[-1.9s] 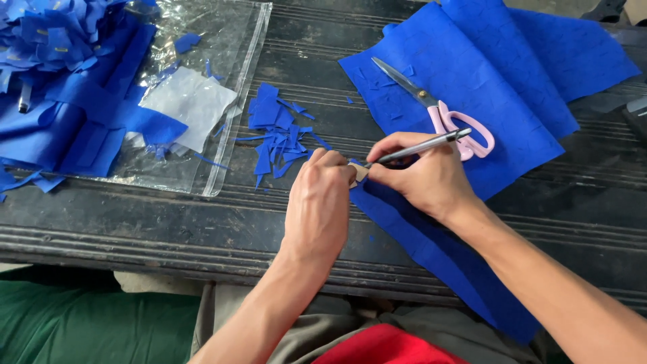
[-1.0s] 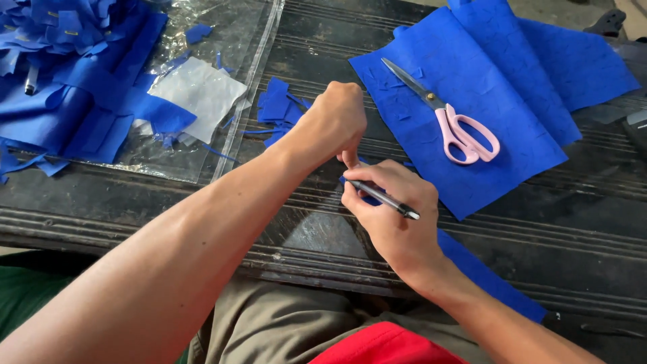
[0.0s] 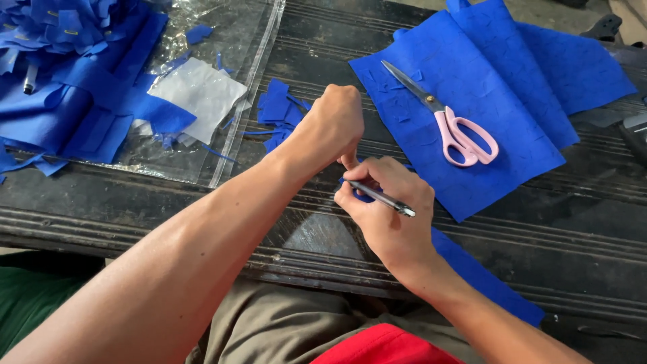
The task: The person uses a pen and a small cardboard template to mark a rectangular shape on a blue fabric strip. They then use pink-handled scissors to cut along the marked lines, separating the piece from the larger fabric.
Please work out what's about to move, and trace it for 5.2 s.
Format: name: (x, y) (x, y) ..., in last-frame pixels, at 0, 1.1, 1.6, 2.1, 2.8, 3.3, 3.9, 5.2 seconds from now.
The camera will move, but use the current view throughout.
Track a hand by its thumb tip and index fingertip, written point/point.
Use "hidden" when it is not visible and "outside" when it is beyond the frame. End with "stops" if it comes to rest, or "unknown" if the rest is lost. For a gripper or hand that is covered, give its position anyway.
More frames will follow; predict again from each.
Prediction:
black and silver pen: (380, 197) (361, 221) (421, 202) (423, 209) (412, 186) (246, 144) (226, 136) (226, 136)
small cardboard template: hidden hidden (363, 174) (349, 171) (269, 140) (198, 139) (207, 144) (207, 144)
pink-handled scissors: (441, 109) (441, 109) (441, 109) (441, 109) (441, 109) (441, 109) (441, 109) (418, 138)
blue fabric strip: (445, 251) (445, 251) (445, 250) (465, 244) (455, 233) (455, 233) (455, 233) (459, 157)
left hand: (353, 143)/(351, 137) (351, 139)/(351, 132) (348, 149)/(350, 143) (347, 176)/(349, 152) (270, 152)/(266, 114) (207, 150)/(180, 114) (321, 138)/(329, 128) (364, 120)/(357, 121)
right hand: (355, 180)/(355, 180) (353, 188)/(347, 196) (391, 178)/(390, 179) (383, 203)/(389, 185) (386, 161)/(406, 150) (247, 122)/(228, 111) (386, 123)/(377, 108) (396, 192)/(408, 198)

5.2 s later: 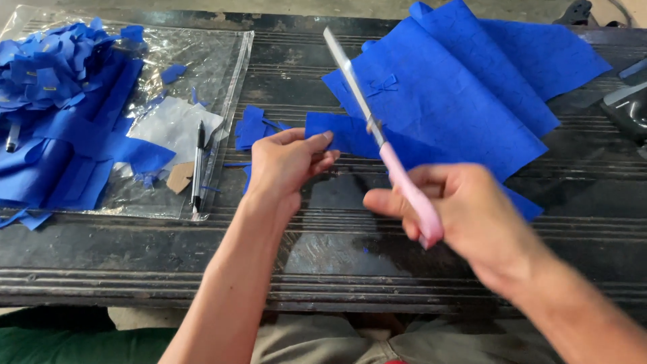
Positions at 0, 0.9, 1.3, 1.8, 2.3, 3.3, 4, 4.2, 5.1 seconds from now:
pink-handled scissors: (383, 144) (378, 205) (429, 162) (439, 161) (418, 193) (393, 144) (413, 162) (407, 162) (396, 155)
blue fabric strip: (425, 157) (364, 128) (399, 104) (374, 132) (342, 164) (332, 87) (319, 65) (319, 65) (329, 88)
left hand: (333, 134)/(327, 135) (336, 152)/(319, 155) (358, 136)/(358, 141) (271, 140)/(277, 150) (365, 147)/(392, 189) (350, 96)/(347, 107) (336, 69)/(337, 88) (339, 67)/(337, 81) (359, 91)/(348, 106)
right hand: (370, 201)/(384, 204) (375, 219)/(386, 261) (414, 197)/(412, 222) (430, 175)/(432, 218) (410, 204)/(417, 244) (371, 176)/(404, 209) (412, 184)/(395, 219) (410, 188)/(390, 222) (386, 178)/(395, 218)

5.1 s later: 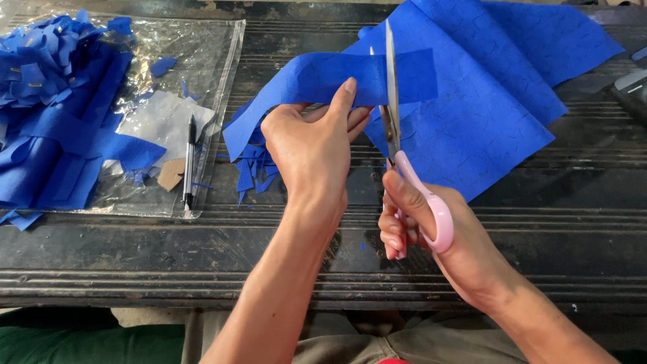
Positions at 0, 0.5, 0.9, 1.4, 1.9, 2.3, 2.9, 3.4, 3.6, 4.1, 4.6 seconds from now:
pink-handled scissors: (393, 150) (392, 155) (388, 183) (389, 186) (397, 166) (391, 153) (392, 155) (392, 158) (392, 165) (386, 184) (411, 123)
blue fabric strip: (318, 78) (314, 88) (298, 126) (281, 95) (310, 81) (333, 90) (333, 92) (330, 95) (327, 104) (297, 128) (306, 112)
left hand: (354, 81)/(342, 97) (353, 89)/(348, 111) (347, 130)/(343, 140) (323, 109)/(339, 120) (349, 86)/(345, 105) (366, 99)/(363, 112) (369, 100)/(366, 111) (367, 102)/(363, 116) (366, 110)/(361, 121) (345, 139)/(343, 145) (345, 114)/(336, 154)
right hand: (384, 174)/(393, 216) (380, 186)/(401, 223) (376, 201)/(423, 236) (394, 186)/(400, 251) (394, 184)/(395, 241) (387, 175)/(389, 227) (386, 177)/(392, 226) (384, 184)/(402, 232) (381, 189)/(401, 233) (373, 201)/(417, 243) (388, 153)/(406, 192)

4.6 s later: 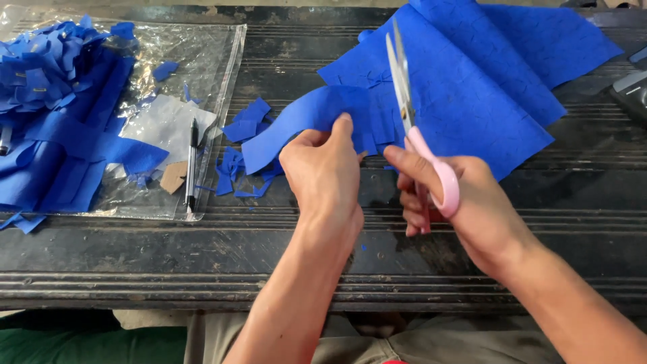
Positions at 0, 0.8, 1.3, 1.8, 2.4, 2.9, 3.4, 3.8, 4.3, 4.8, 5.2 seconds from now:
pink-handled scissors: (409, 123) (441, 97) (394, 153) (394, 152) (397, 154) (397, 156) (394, 161) (385, 178) (407, 133) (431, 74) (414, 121)
blue fabric strip: (305, 113) (340, 85) (334, 72) (337, 84) (339, 88) (338, 89) (335, 97) (309, 127) (305, 107) (355, 102) (317, 69)
left hand: (344, 115)/(335, 154) (353, 96)/(352, 113) (351, 79)/(351, 96) (351, 91)/(349, 110) (355, 94)/(356, 115) (354, 97)/(354, 115) (350, 104)/(348, 121) (342, 132)/(342, 144) (335, 113)/(342, 128) (349, 111)/(348, 128) (335, 80)/(336, 97)
right hand: (387, 154)/(405, 192) (410, 126)/(409, 159) (390, 172)/(388, 226) (395, 169)/(392, 220) (399, 170)/(396, 222) (395, 173)/(400, 227) (384, 184)/(415, 238) (370, 192)/(416, 233) (398, 147)/(402, 198) (393, 123)/(394, 138) (398, 143)/(381, 189)

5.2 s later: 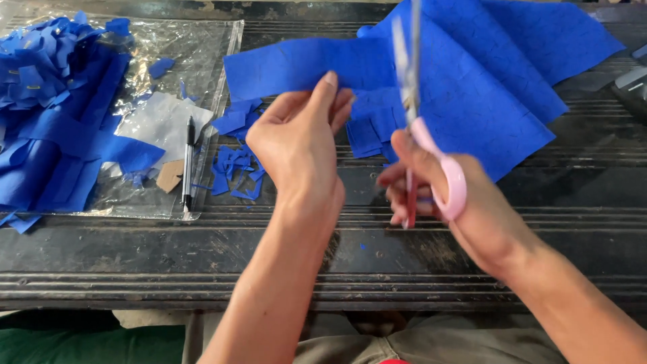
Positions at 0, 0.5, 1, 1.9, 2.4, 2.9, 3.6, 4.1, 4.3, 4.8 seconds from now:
pink-handled scissors: (412, 116) (395, 146) (396, 143) (382, 167) (380, 171) (411, 70) (393, 145) (392, 144) (388, 144) (385, 148)
blue fabric strip: (313, 64) (323, 54) (327, 65) (318, 107) (295, 115) (341, 98) (312, 53) (344, 80) stops
left hand: (332, 74)/(333, 92) (349, 67)/(352, 86) (353, 77)/(353, 97) (343, 115)/(336, 136) (323, 120)/(324, 133) (359, 112)/(355, 138) (337, 60)/(331, 73) (366, 86)/(358, 91) (362, 86)/(358, 94) (361, 88)/(357, 94)
right hand: (396, 139)/(378, 186) (395, 171)/(377, 225) (396, 166)/(388, 221) (373, 180)/(397, 231) (371, 183)/(400, 232) (375, 115)/(377, 126) (383, 166)/(379, 217) (387, 161)/(384, 209) (388, 162)/(387, 203) (381, 169)/(381, 216)

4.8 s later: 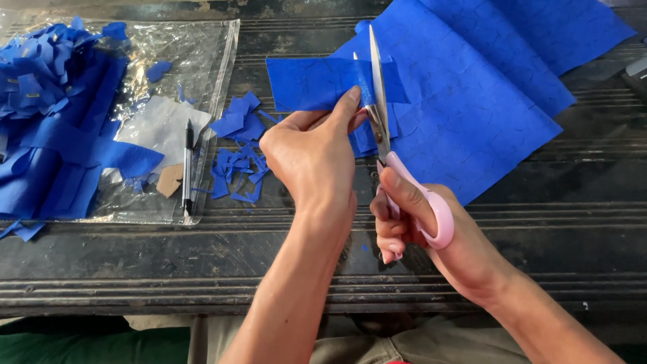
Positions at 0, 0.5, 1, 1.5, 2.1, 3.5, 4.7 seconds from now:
pink-handled scissors: (384, 150) (382, 154) (378, 176) (409, 119) (411, 109) (395, 152) (387, 174)
blue fabric strip: (337, 83) (334, 89) (319, 125) (299, 98) (357, 117) (361, 79) (354, 111)
left hand: (359, 89)/(354, 95) (355, 92)/(353, 101) (347, 129)/(340, 143) (332, 107)/(321, 117) (387, 131)/(365, 149) (369, 90)/(365, 94) (364, 119)/(356, 128)
right hand: (381, 172)/(382, 220) (378, 179)/(388, 227) (368, 192)/(388, 239) (387, 155)/(433, 194) (378, 145)/(388, 141) (389, 180)/(377, 196) (375, 194)/(401, 227)

